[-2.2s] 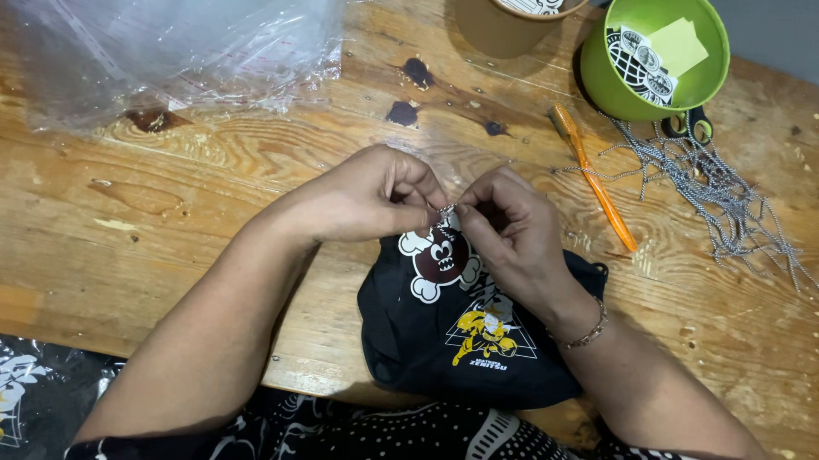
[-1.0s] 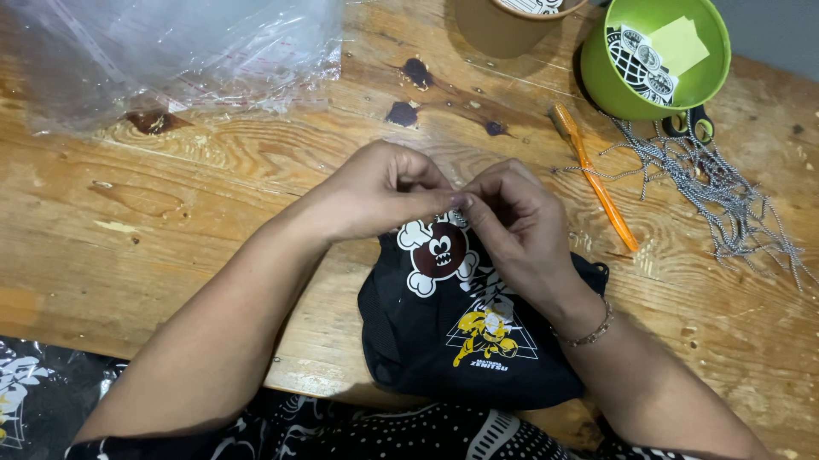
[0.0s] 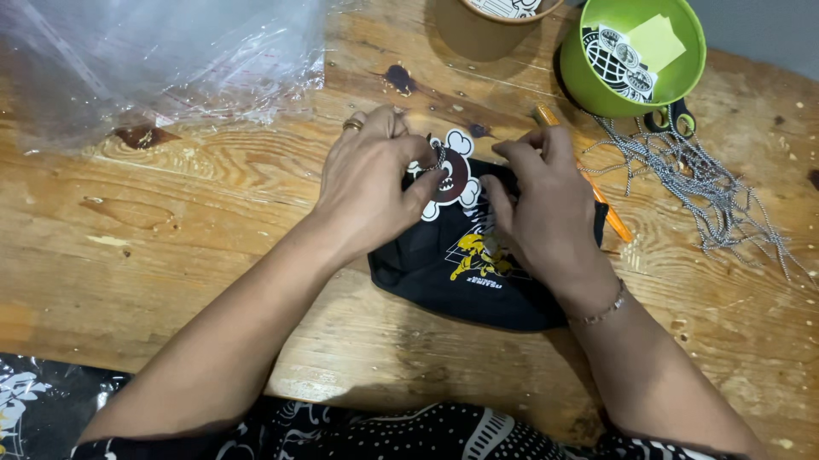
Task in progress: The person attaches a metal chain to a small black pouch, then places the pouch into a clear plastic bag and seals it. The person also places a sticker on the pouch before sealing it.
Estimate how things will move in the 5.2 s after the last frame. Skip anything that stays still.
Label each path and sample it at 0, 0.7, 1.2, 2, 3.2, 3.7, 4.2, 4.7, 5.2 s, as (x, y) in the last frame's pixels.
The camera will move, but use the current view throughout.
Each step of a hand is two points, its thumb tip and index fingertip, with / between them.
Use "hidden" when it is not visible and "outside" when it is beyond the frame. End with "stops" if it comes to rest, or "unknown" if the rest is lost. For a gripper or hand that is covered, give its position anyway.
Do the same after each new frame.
black printed pouch: (479, 250) (476, 264) (476, 264) (476, 264) (476, 264) (476, 264) (476, 264) (476, 264) (457, 269)
skull-and-crossbones tag on a ball chain: (443, 178) (439, 193) (441, 197) (439, 201) (440, 199) (441, 199) (441, 200) (440, 196) (436, 193)
left hand: (436, 179)/(428, 171) (448, 175)/(439, 181) (444, 185)/(439, 188) (447, 183)/(442, 185) (439, 184)/(429, 191) (442, 180)/(431, 178) (444, 186)/(429, 186) (437, 176)/(425, 184) (417, 166)/(414, 173)
right hand: (491, 181)/(499, 153) (446, 194)/(457, 188) (473, 174)/(470, 155) (459, 185)/(452, 156) (462, 173)/(452, 177) (463, 172)/(455, 177) (468, 172)/(459, 178) (465, 175)/(464, 159) (422, 237)/(444, 188)

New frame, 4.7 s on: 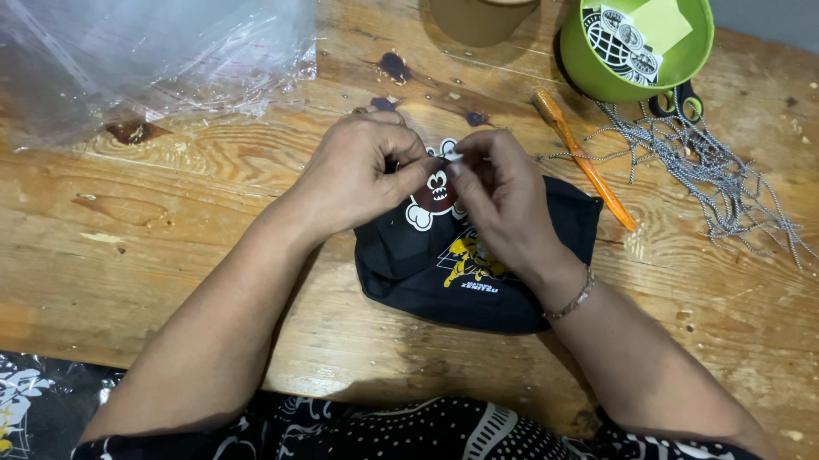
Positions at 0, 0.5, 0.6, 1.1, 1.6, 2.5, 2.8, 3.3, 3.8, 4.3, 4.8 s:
black printed pouch: (473, 256) (453, 261) (451, 261) (458, 260) (467, 256) (474, 252) (477, 250) (475, 249) (477, 243) (476, 244) (464, 242)
skull-and-crossbones tag on a ball chain: (435, 187) (431, 183) (430, 185) (438, 195) (409, 238) (415, 222) (424, 207) (418, 233) (425, 221) (458, 202) (439, 192)
left hand: (431, 165)/(420, 175) (410, 156)/(407, 164) (407, 148)/(398, 161) (416, 150)/(404, 163) (416, 158)/(416, 161) (393, 160)/(405, 148) (397, 153)/(406, 140) (401, 153)/(404, 125) (426, 145)/(410, 114) (461, 209)/(466, 148) (458, 214)/(461, 149)
right hand: (460, 164)/(459, 148) (418, 229)/(439, 178) (418, 233)/(438, 183) (437, 190)/(452, 147) (430, 220)/(428, 205) (457, 195)/(436, 189) (468, 171)/(446, 171) (449, 198)/(433, 195) (462, 185)/(445, 174) (472, 186)/(474, 137) (455, 194)/(470, 141)

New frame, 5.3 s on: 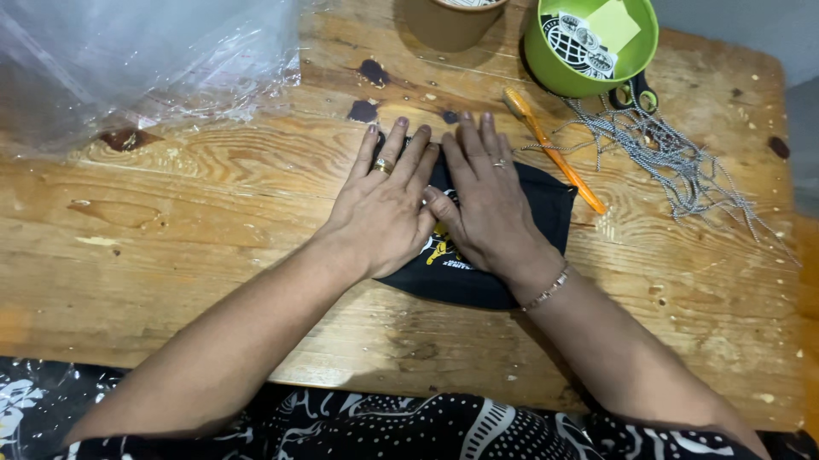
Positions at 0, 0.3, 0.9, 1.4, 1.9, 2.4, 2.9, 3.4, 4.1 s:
black printed pouch: (448, 227) (430, 188) (430, 183) (428, 173) (425, 174) (428, 174) (427, 174) (442, 190) (444, 194)
skull-and-crossbones tag on a ball chain: (403, 176) (394, 172) (366, 160) (341, 149) (340, 151) (341, 150) (341, 149) (361, 162) (362, 168)
left hand: (434, 209)/(436, 148) (411, 165)/(403, 108) (419, 163)/(416, 100) (438, 177)/(430, 122) (437, 181)/(429, 124) (437, 180)/(429, 122) (438, 180)/(430, 123) (444, 196)/(458, 142) (440, 198)/(449, 138)
right hand: (421, 197)/(443, 138) (417, 223)/(444, 159) (419, 224)/(445, 158) (433, 191)/(459, 137) (435, 197)/(461, 133) (436, 200)/(458, 130) (433, 202)/(470, 126) (428, 196)/(460, 123) (433, 189)/(458, 130)

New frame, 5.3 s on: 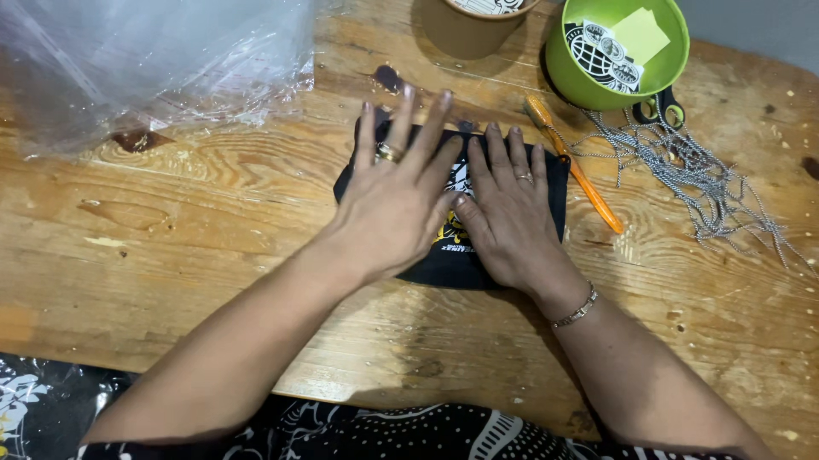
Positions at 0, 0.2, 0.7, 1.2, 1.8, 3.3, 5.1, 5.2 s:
black printed pouch: (453, 207) (456, 208) (456, 209) (468, 225) (436, 253) (462, 237) stops
skull-and-crossbones tag on a ball chain: (366, 170) (365, 168) (366, 169) (375, 187) (387, 212) (401, 192) stops
clear plastic bag: (164, 68) (164, 68) (164, 68) (164, 68) (164, 68) (145, 9) outside (175, 87)
left hand: (456, 196)/(463, 140) (449, 202)/(447, 146) (450, 209)/(448, 147) (457, 202)/(456, 142) (399, 164)/(401, 141) (214, 60)/(219, 63) (298, 37)/outside (320, 48)/(270, 4)
right hand: (456, 198)/(472, 141) (454, 199)/(471, 141) (449, 208)/(472, 144) (466, 201)/(504, 150) (480, 204)/(496, 157) (245, 40)/(244, 43) outside outside

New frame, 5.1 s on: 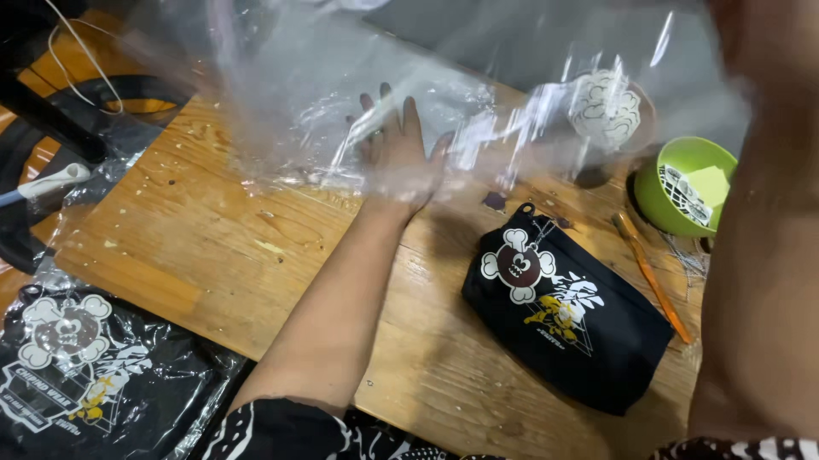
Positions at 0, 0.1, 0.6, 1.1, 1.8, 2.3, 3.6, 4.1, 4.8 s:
clear plastic bag: (435, 89) (411, 162) (498, 181) (588, 210) (557, 218) (597, 244) (507, 148) (506, 171) (489, 193)
left hand: (451, 135)/(413, 101) (462, 145)/(433, 109) (527, 297)/(537, 215) (575, 242)/(588, 252) (430, 160)/(437, 152) (425, 157)/(427, 179) (518, 217)/(494, 218) (517, 249)/(501, 244) (457, 152)/(468, 122)
right hand: (705, 67)/(700, 58) (638, 107)/(635, 95) (636, 178)/(624, 170) (611, 256)/(675, 207) (682, 298)/(696, 312) (777, 300)/(818, 303) (553, 209)/(546, 157) (497, 238)/(512, 212) (570, 296)/(556, 300)

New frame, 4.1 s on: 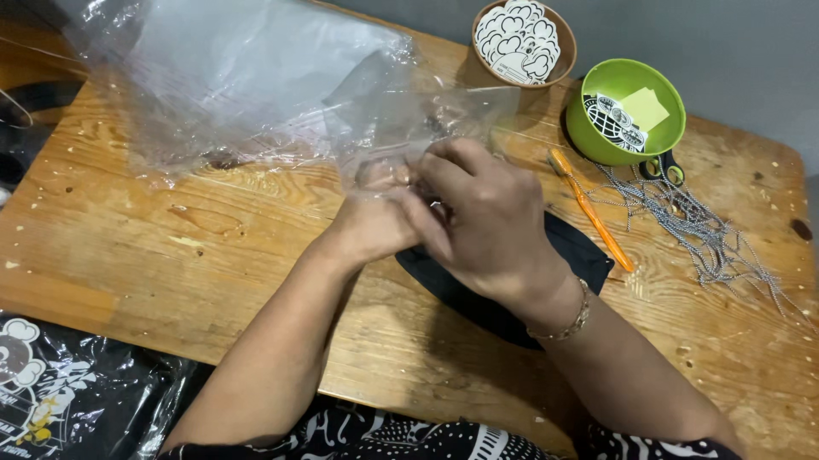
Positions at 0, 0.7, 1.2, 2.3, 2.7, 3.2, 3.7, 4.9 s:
clear plastic bag: (416, 121) (404, 148) (442, 152) (485, 180) (487, 183) (484, 178) (450, 159) (419, 162)
left hand: (439, 202)/(419, 199) (337, 105)/(356, 71) (367, 127)/(331, 36) (382, 120)/(279, 69) (468, 234)/(442, 226) (463, 213)/(423, 213) (418, 247)/(385, 214) (503, 253)/(476, 226)
right hand: (398, 192)/(410, 162) (484, 242)/(472, 248) (551, 157)/(567, 126) (556, 201)/(565, 225) (553, 184)/(553, 195) (568, 159)/(570, 178) (544, 170)/(550, 174) (487, 177)/(507, 200)

